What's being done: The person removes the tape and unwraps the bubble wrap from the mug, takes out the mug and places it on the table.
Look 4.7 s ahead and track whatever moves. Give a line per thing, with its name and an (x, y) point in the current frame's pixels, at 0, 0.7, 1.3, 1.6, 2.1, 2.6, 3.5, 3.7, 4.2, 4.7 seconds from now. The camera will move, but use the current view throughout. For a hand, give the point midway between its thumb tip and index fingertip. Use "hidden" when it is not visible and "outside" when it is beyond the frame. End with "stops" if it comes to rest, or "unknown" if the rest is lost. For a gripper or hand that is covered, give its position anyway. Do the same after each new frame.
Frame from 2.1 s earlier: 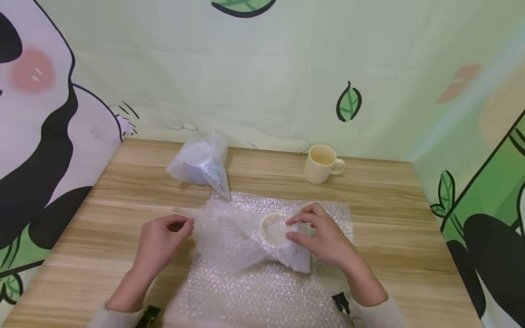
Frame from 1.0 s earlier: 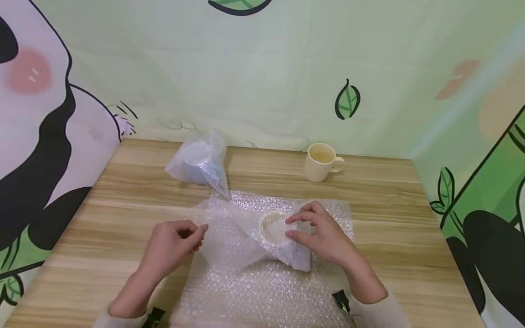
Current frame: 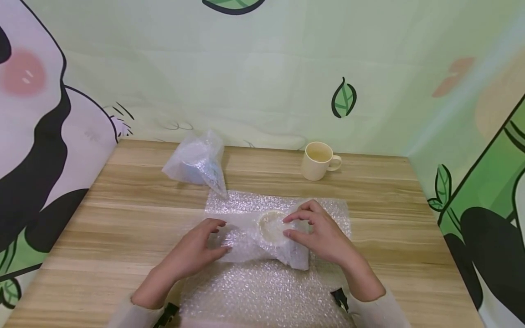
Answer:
clear bubble wrap sheet: (256, 237) (255, 238) (255, 239) (255, 239) (259, 240) (267, 237) (267, 238) (269, 238) (273, 238) (276, 238)
left hand: (229, 229) (227, 233) (228, 229) (232, 230) (257, 229) (271, 222) stops
right hand: (280, 223) (280, 223) (280, 223) (280, 223) (280, 223) (280, 223) (280, 228) (285, 225) (308, 219) (325, 219)

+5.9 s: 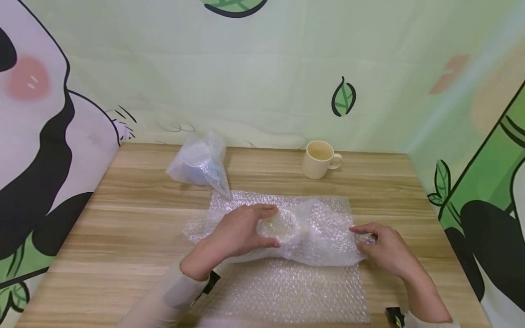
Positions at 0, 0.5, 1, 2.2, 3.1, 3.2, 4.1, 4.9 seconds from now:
left hand: (275, 221) (274, 221) (274, 221) (270, 225) (269, 220) (267, 218) (262, 201) (260, 190)
right hand: (343, 231) (342, 235) (342, 237) (324, 220) (292, 225) (292, 223) (293, 206) (295, 189)

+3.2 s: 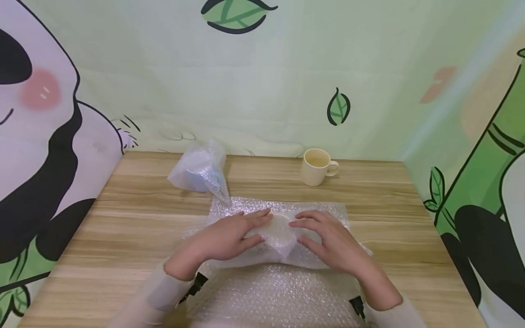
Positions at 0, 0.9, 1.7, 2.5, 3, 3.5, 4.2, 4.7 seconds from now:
clear bubble wrap sheet: (278, 242) (277, 241) (278, 235) (276, 234) (277, 233) (276, 233) (277, 232) (276, 228)
left hand: (265, 221) (260, 205) (258, 195) (256, 187) (255, 188) (254, 188) (247, 176) (252, 178)
right hand: (290, 227) (290, 210) (293, 194) (286, 187) (282, 186) (281, 186) (283, 182) (289, 185)

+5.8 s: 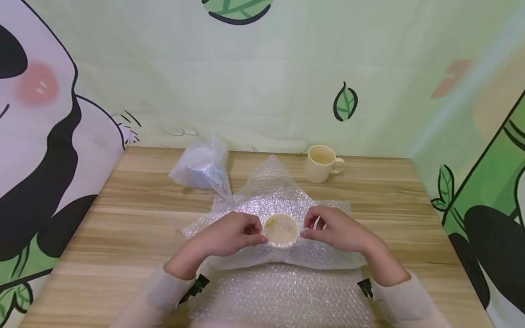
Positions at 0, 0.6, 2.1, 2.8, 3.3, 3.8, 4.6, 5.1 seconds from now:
clear bubble wrap sheet: (279, 230) (280, 231) (280, 236) (280, 243) (280, 243) (279, 244) (281, 246) (280, 251)
left hand: (261, 235) (261, 241) (258, 242) (257, 255) unknown
right hand: (298, 228) (302, 235) (308, 238) (305, 251) (306, 256) (305, 257) (304, 262) (305, 264)

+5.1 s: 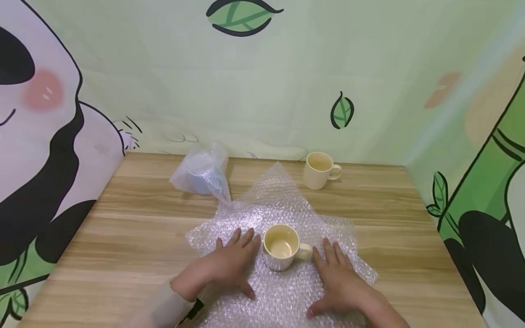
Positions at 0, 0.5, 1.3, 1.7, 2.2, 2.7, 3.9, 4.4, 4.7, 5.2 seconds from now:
cream mug: (281, 247) (281, 247) (281, 245) (283, 240) (279, 227) (275, 207) (269, 172) (271, 152) (270, 143) (269, 137)
left hand: (256, 257) (273, 242) (278, 242) (279, 237) (276, 226) (274, 206) (269, 172) (271, 154) (270, 146) (269, 138)
right hand: (304, 268) (298, 242) (295, 244) (295, 238) (293, 223) (288, 204) (280, 172) (282, 155) (282, 147) (281, 139)

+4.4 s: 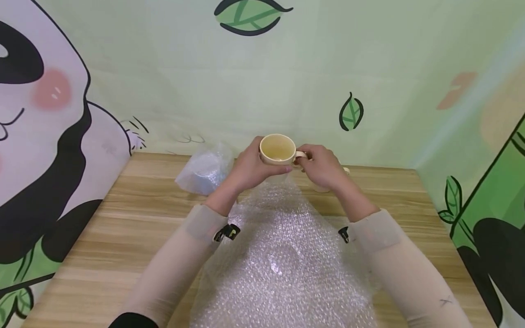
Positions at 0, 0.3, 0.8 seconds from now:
cream mug: (277, 153) (276, 144) (275, 138)
left hand: (277, 155) (276, 147) (276, 139)
right hand: (289, 157) (288, 148) (288, 140)

